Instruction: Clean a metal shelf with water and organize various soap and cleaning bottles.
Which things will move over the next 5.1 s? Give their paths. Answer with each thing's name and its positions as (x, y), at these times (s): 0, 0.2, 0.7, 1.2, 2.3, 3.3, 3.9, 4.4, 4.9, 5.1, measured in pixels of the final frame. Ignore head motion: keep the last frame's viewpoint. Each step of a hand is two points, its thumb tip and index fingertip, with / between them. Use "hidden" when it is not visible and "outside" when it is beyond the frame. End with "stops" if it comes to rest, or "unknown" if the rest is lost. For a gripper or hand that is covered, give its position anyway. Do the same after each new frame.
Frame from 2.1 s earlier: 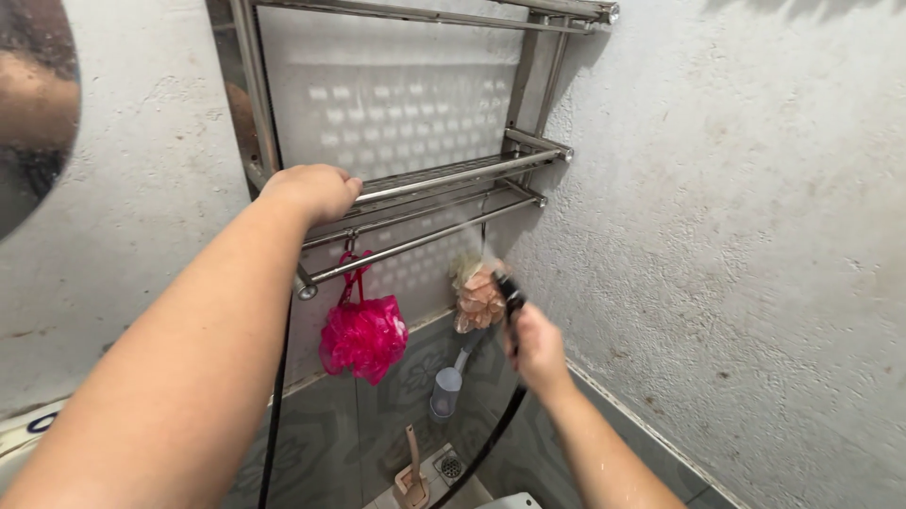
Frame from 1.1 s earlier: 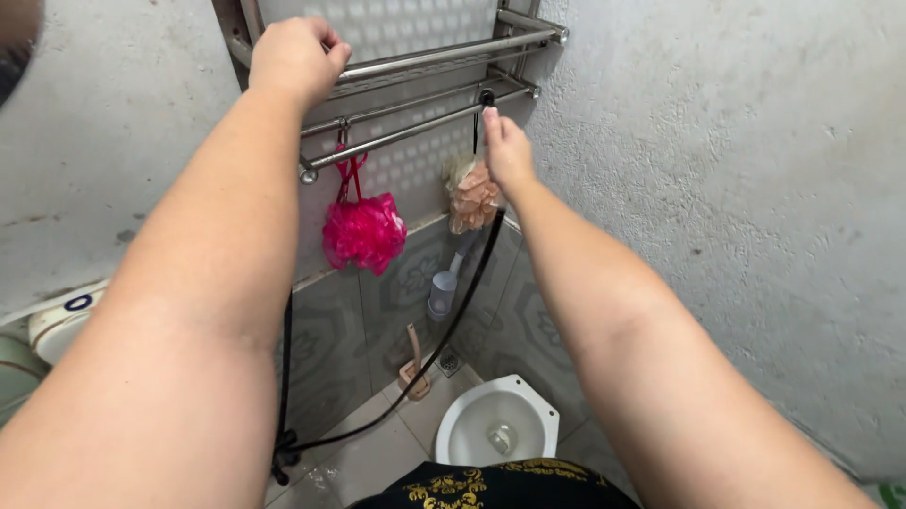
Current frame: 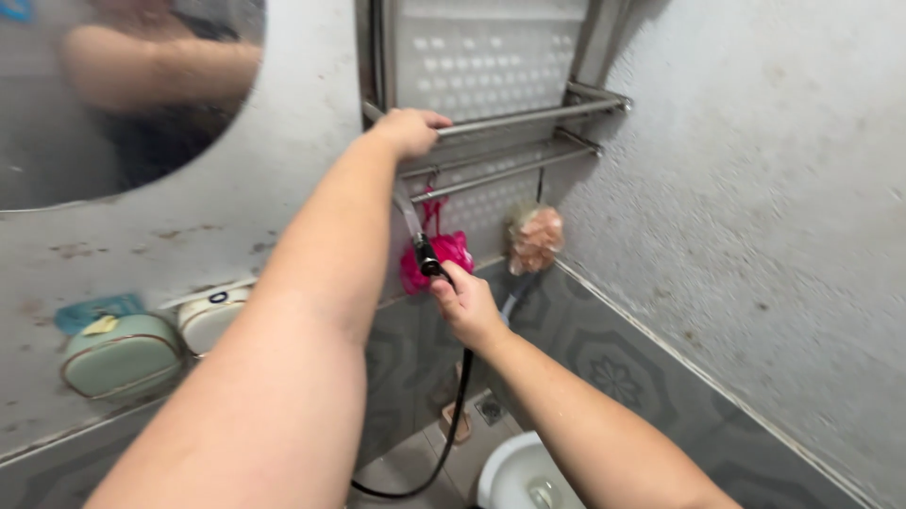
black handheld hose sprayer: (432, 264) (427, 274) (475, 254) (498, 306) (570, 281) (666, 272) (645, 300) (637, 304) (638, 309) (633, 311)
bright pink bath pouf: (440, 259) (440, 259) (440, 259) (440, 259) (459, 263) (489, 253) stops
peach and cream bath pouf: (534, 238) (534, 238) (534, 238) (534, 238) (534, 238) (587, 221) (562, 239) (556, 235) (547, 242) (552, 234)
left hand: (436, 136)/(447, 123) (438, 133)/(449, 120) (438, 131)/(452, 121) (438, 134)/(453, 129) (474, 191)/(463, 183) (559, 202)/(542, 191) (541, 224)/(528, 219) (544, 236)/(520, 223) (545, 232)/(517, 232) (559, 242)/(521, 231)
right hand: (433, 284)/(438, 293) (426, 293)/(435, 300) (468, 274)/(467, 274) (506, 319)/(502, 335) (587, 292)/(564, 306) (683, 278)/(650, 293) (664, 309)/(634, 324) (653, 313)/(628, 327) (658, 320)/(633, 332) (656, 313)/(634, 330)

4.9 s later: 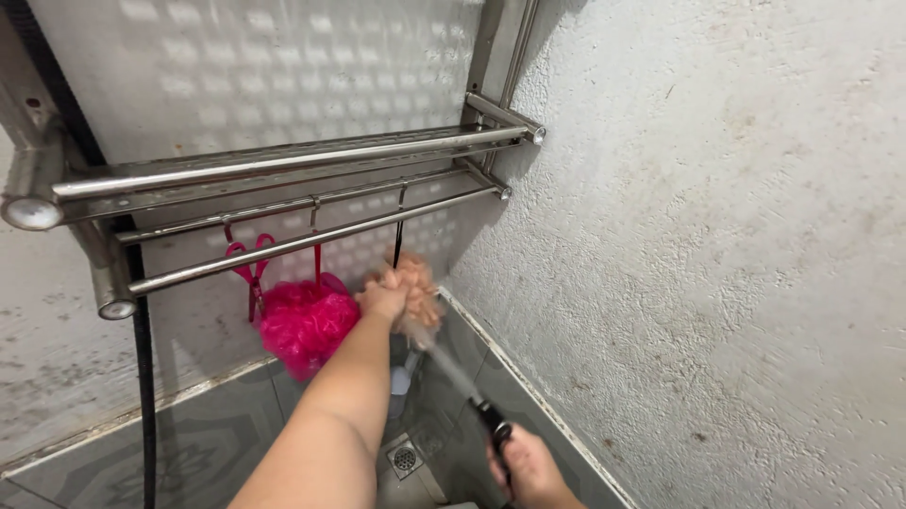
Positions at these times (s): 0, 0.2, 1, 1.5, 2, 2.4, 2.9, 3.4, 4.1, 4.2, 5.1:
black handheld hose sprayer: (494, 423) (492, 420) (400, 397) (241, 473) outside outside (232, 476) hidden hidden hidden hidden
left hand: (415, 277)/(385, 273) (429, 294)/(386, 274) (325, 215)/(316, 208) (218, 265)/(230, 268) (67, 249)/(66, 231) (138, 279)/(142, 267) (149, 248)/(152, 213) (31, 132)/(55, 104) outside outside outside
right hand: (514, 449)/(487, 453) (516, 431)/(494, 444) (430, 443)/(404, 428) outside outside outside outside/(266, 504) unknown

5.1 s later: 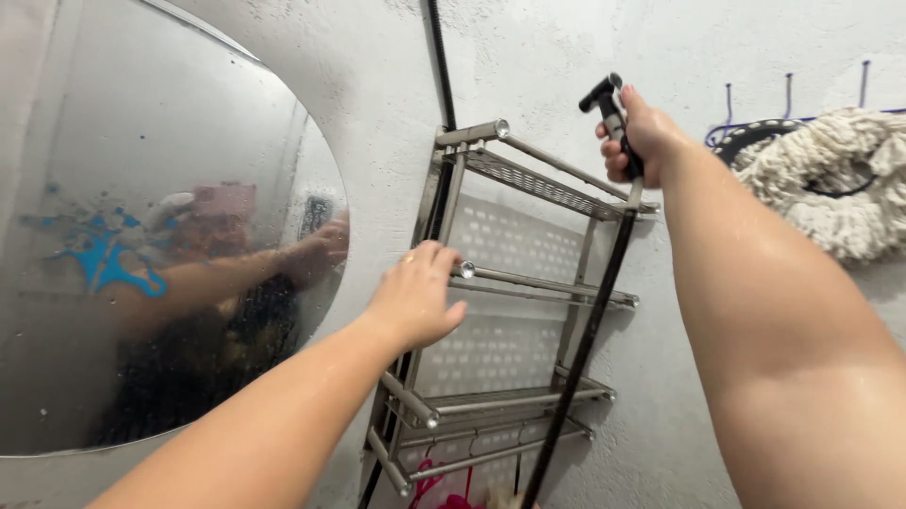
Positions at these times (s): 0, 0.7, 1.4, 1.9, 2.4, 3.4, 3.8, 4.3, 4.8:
black handheld hose sprayer: (613, 120) (557, 110) (675, 156) (678, 158) (587, 123) (628, 227) (644, 232) (502, 333) (509, 332)
left hand: (457, 306)/(450, 266) (474, 269)/(467, 268) (486, 274)/(478, 280) (488, 275)/(481, 278) (487, 272)/(475, 277) (443, 283)/(422, 261) (444, 297)/(415, 269) (444, 319)/(413, 290) (449, 322)/(421, 299)
right hand: (628, 85)/(604, 133) (553, 82)/(554, 127) (683, 131)/(666, 166) (682, 137)/(671, 167) (594, 86)/(583, 138) (623, 203)/(627, 240) (643, 206)/(642, 247) (496, 302)/(502, 348) (506, 305)/(510, 349)

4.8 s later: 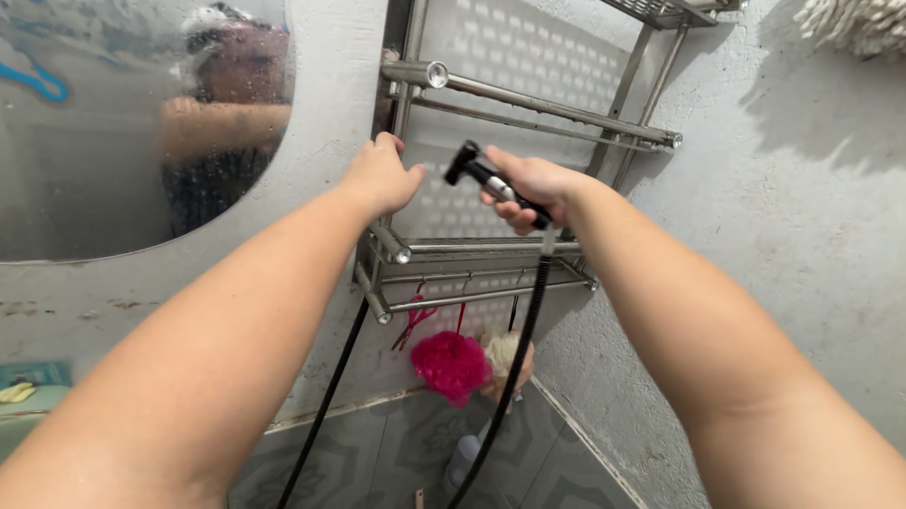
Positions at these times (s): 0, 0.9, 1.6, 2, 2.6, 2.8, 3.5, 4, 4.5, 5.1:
black handheld hose sprayer: (491, 182) (646, 190) (670, 163) (685, 159) (760, 60) (734, 108) (574, 265) (447, 319) (457, 146) outside
left hand: (425, 169)/(396, 142) (418, 259)/(414, 252) (444, 253)/(436, 252) (444, 247)/(439, 245) (432, 246)/(436, 241) (427, 244)/(435, 240) (409, 244)/(409, 230) (369, 228)/(375, 223) (327, 227)/(328, 228) (319, 218)/(318, 215)
right hand: (491, 150)/(490, 202) (644, 159)/(640, 203) (680, 139)/(658, 184) (698, 138)/(669, 178) (807, 26)/(740, 76) (772, 70)/(718, 121) (588, 240)/(563, 279) (466, 307)/(455, 345) (474, 121)/(445, 164) outside/(579, 20)

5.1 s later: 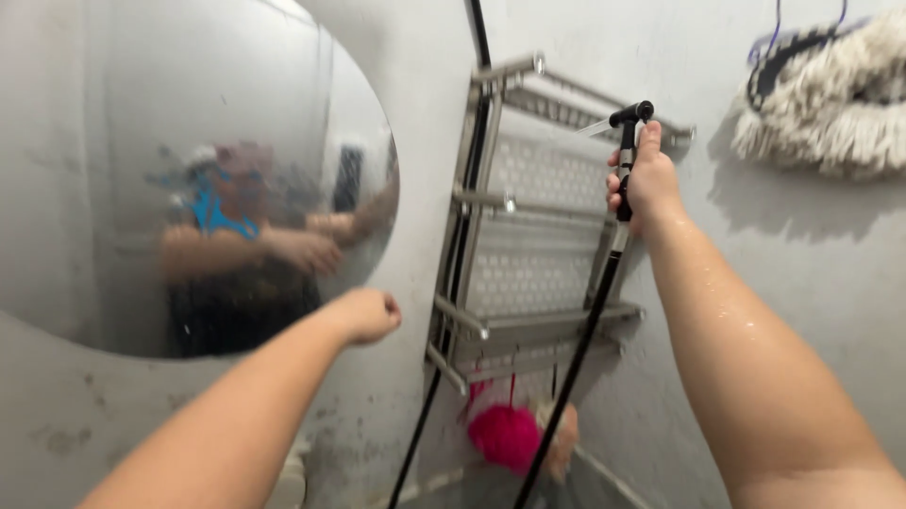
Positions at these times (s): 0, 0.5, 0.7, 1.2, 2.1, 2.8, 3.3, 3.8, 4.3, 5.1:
black handheld hose sprayer: (627, 148) (566, 368) (538, 428) (502, 376) (473, 399) hidden hidden hidden hidden hidden
left hand: (398, 319)/(393, 316) (495, 397)/(493, 392) (477, 469)/(474, 457) (486, 485)/(482, 477) (469, 485)/(472, 485) outside outside outside outside outside
right hand: (657, 121)/(615, 161) (590, 352)/(551, 369) (556, 419)/(532, 430) (496, 383)/(504, 370) (470, 467)/(460, 470) outside outside outside outside outside

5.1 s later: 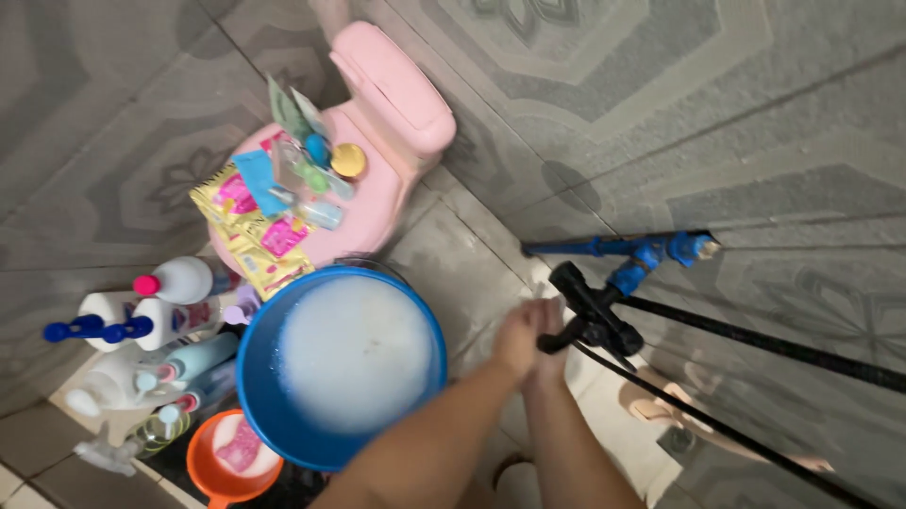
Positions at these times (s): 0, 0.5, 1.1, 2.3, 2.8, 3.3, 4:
white soap bottle with blue pump: (171, 320) (171, 320) (171, 320) (171, 320) (146, 304) (222, 351) (485, 313)
left hand: (535, 314)/(536, 316) (552, 315)/(554, 302) (524, 296)/(563, 305) (162, 342)/(135, 303) (112, 305)/(88, 299) (170, 356)/(126, 312) (486, 246)/(476, 235)
right hand: (554, 308)/(533, 306) (566, 316)/(540, 298) (603, 327)/(587, 324) (571, 330)/(565, 343) (562, 319)/(555, 331) (544, 305)/(540, 319) (512, 341)/(481, 324)

